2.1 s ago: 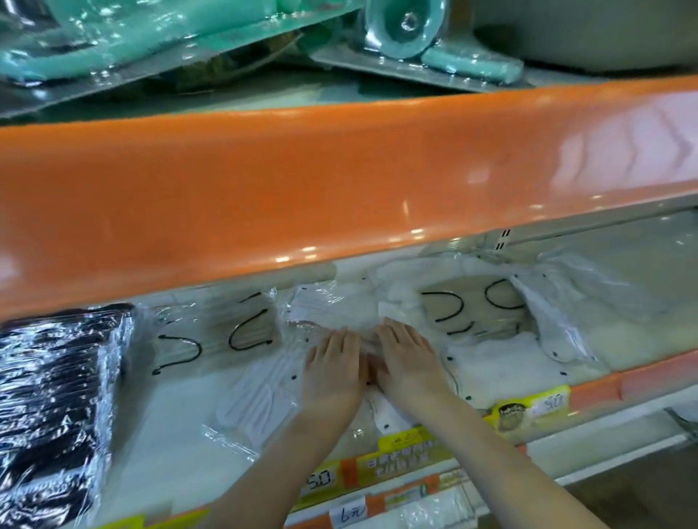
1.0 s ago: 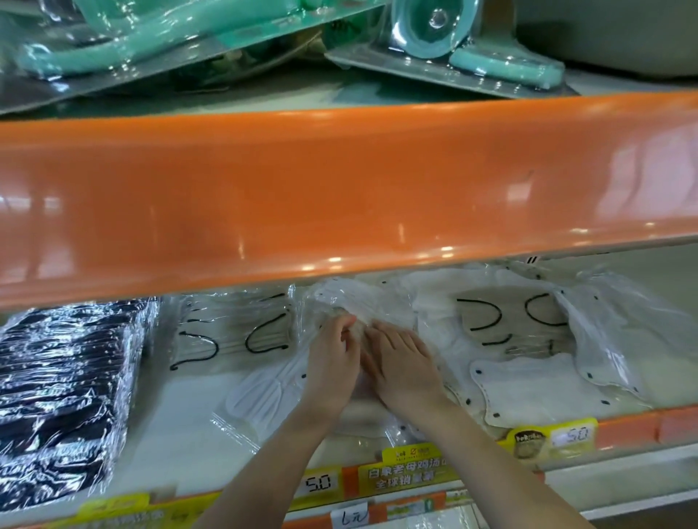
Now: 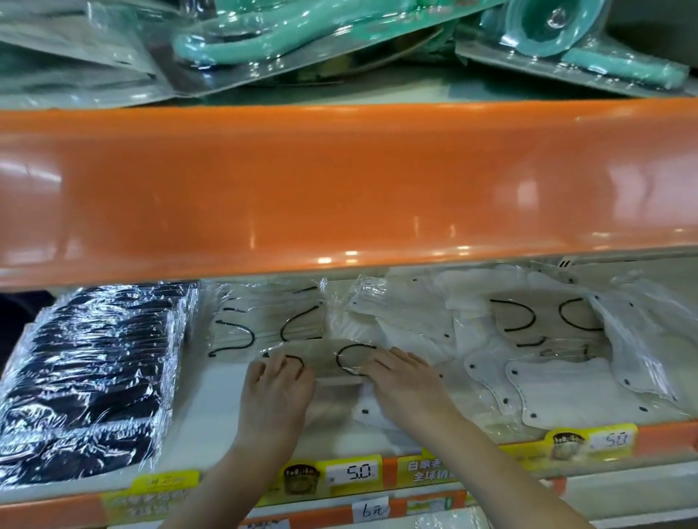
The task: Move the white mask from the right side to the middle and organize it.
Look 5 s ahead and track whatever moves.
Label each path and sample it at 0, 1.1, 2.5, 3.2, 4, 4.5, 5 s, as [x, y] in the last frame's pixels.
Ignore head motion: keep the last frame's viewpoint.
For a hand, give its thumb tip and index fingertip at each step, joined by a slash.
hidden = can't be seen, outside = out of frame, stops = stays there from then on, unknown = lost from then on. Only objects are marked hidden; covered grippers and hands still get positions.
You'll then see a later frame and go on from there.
wrapped white mask with black ear loops: [318, 358] [274, 373] [267, 354] [274, 329] [268, 344] [263, 338] [270, 336]
left hand: [292, 400]/[299, 395] [252, 384]/[256, 353] [240, 342]/[243, 323] [262, 354]/[272, 326] [264, 357]/[257, 345] [258, 356]/[257, 329] [341, 348]/[346, 318]
right hand: [380, 397]/[365, 381] [290, 433]/[307, 416] [315, 366]/[303, 332] [313, 344]/[300, 325] [276, 352]/[281, 329] [266, 354]/[278, 320] [354, 349]/[350, 326]

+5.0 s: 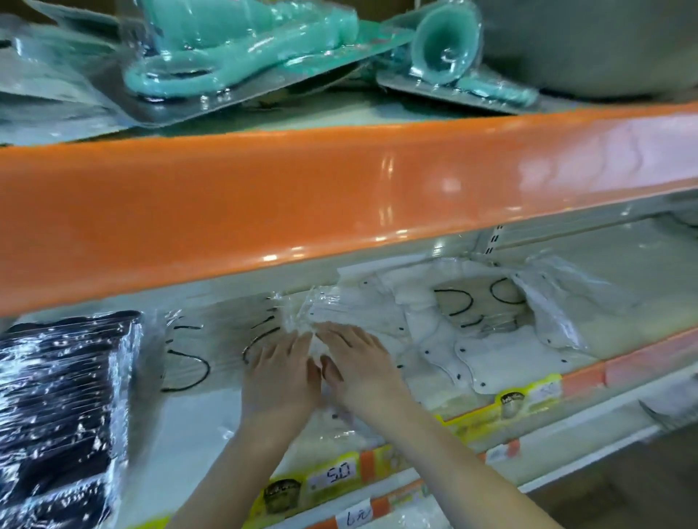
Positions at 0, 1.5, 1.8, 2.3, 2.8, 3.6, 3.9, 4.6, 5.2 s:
wrapped white mask with black ear loops: [481, 298] [481, 298] [485, 305] [431, 303] [441, 297] [301, 348] [244, 333] [234, 357] [229, 349]
left hand: [310, 356]/[311, 326] [442, 330]/[450, 306] [428, 330]/[434, 312] [411, 330]/[404, 298] [415, 306]/[411, 307] [272, 406]/[286, 372] [196, 380]/[217, 344] [239, 378]/[223, 351] [234, 371]/[217, 349]
right hand: [323, 354]/[316, 334] [462, 313]/[454, 309] [439, 329]/[449, 301] [459, 310]/[450, 308] [490, 298]/[493, 283] [341, 343]/[309, 328] [289, 361]/[269, 347] [255, 369]/[253, 338] [235, 368]/[248, 336]

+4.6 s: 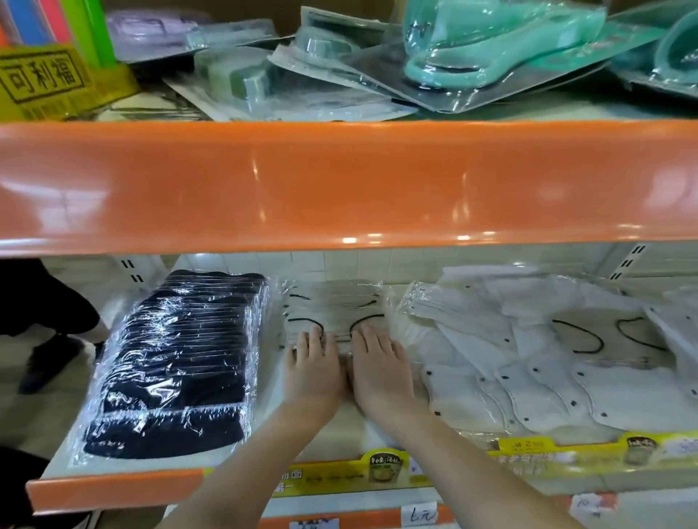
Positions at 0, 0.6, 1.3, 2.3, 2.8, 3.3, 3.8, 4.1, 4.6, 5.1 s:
wrapped white mask with black ear loops: [610, 336] [610, 336] [610, 336] [610, 336] [582, 325] [541, 317] [503, 309] [429, 317] [345, 311] [336, 334]
left hand: [343, 352]/[328, 326] [336, 346]/[322, 323] [498, 354]/[495, 326] [570, 348]/[581, 332] [553, 338]/[560, 320] [517, 332]/[504, 291] [452, 332]/[477, 311] [398, 361]/[430, 322] [318, 332]/[329, 318] [333, 356]/[340, 318]
right hand: [357, 348]/[356, 319] [343, 343]/[351, 317] [508, 364]/[495, 357] [569, 351]/[569, 331] [570, 333]/[566, 331] [593, 326]/[603, 324] [570, 321]/[550, 314] [466, 338]/[448, 312] [378, 328]/[367, 324] [364, 348]/[356, 331]

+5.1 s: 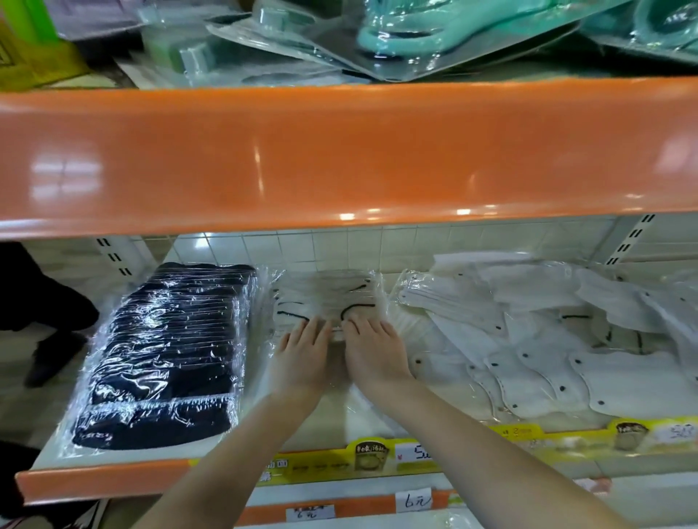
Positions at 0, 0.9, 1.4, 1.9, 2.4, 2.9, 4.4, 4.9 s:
wrapped white mask with black ear loops: [605, 330] [605, 330] [605, 330] [605, 330] [583, 328] [600, 318] [481, 343] [465, 334]
wrapped white mask with black ear loops: hidden hidden hidden hidden hidden hidden [486, 309] [484, 324]
left hand: [322, 345]/[329, 308] [357, 335]/[350, 338] [520, 343]/[511, 334] [579, 341]/[571, 326] [571, 327]/[566, 317] [612, 286]/[603, 307] [477, 396]/[458, 360] [450, 360]/[445, 355]
right hand: [353, 337]/[345, 320] [374, 330]/[375, 308] [536, 348]/[530, 341] [579, 337]/[614, 328] [599, 324]/[612, 312] [596, 312]/[595, 305] [500, 363]/[486, 349] [496, 329]/[493, 335]

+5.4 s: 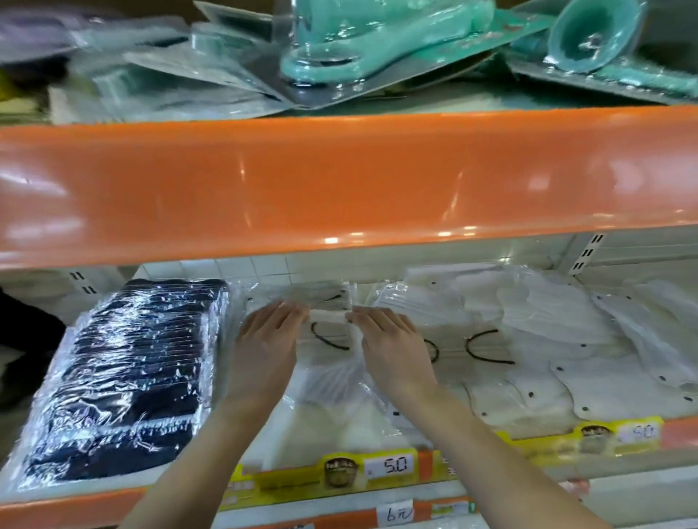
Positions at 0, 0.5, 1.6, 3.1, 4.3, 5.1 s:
wrapped white mask with black ear loops: [324, 316] [291, 348] [284, 341] [289, 336] hidden hidden
wrapped white mask with black ear loops: [452, 348] [452, 348] [452, 348] [397, 338] [286, 343] [286, 340]
left hand: [286, 329]/[302, 319] [270, 386]/[284, 361] [298, 361]/[289, 355] [348, 343]/[353, 347] [292, 374]/[284, 370] [289, 365]/[295, 351]
right hand: [372, 342]/[350, 319] [327, 382]/[319, 364] [312, 353]/[310, 335] [447, 338]/[441, 340] [315, 365]/[310, 355] [372, 399]/[369, 397]

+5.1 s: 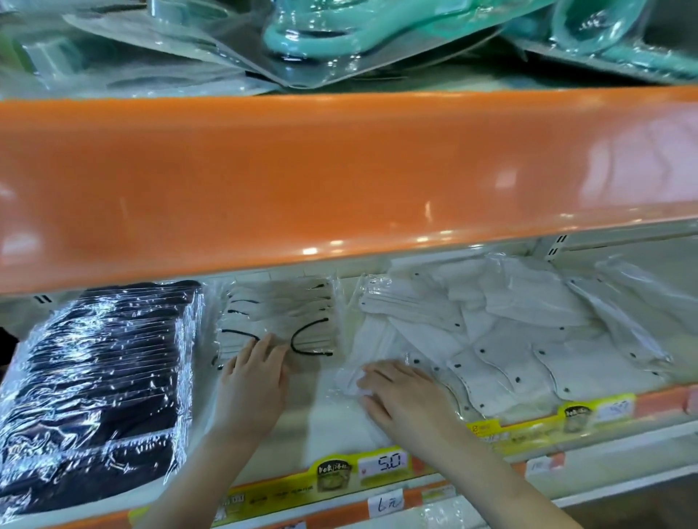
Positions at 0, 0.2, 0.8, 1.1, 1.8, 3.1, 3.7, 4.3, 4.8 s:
wrapped white mask with black ear loops: [273, 341] [278, 339] [293, 346] [293, 346] [293, 346] [293, 346] hidden hidden hidden
wrapped white mask with black ear loops: [410, 304] [410, 304] [421, 310] [423, 314] [431, 315] [308, 329] [279, 354] [274, 347] [282, 348]
left hand: [277, 368]/[281, 352] [288, 366]/[284, 364] [404, 332]/[411, 299] [401, 333]/[408, 305] [380, 310]/[382, 295] [271, 352]/[279, 342] [266, 402]/[257, 388] [276, 362]/[262, 365] [398, 337]/[395, 317]
right hand: [365, 397]/[362, 395] [394, 387]/[395, 395] [433, 332]/[436, 310] [443, 330]/[448, 338] [478, 287]/[482, 300] [344, 344]/[324, 335] [299, 389]/[295, 391] [295, 360]/[287, 338] [433, 355]/[422, 337]

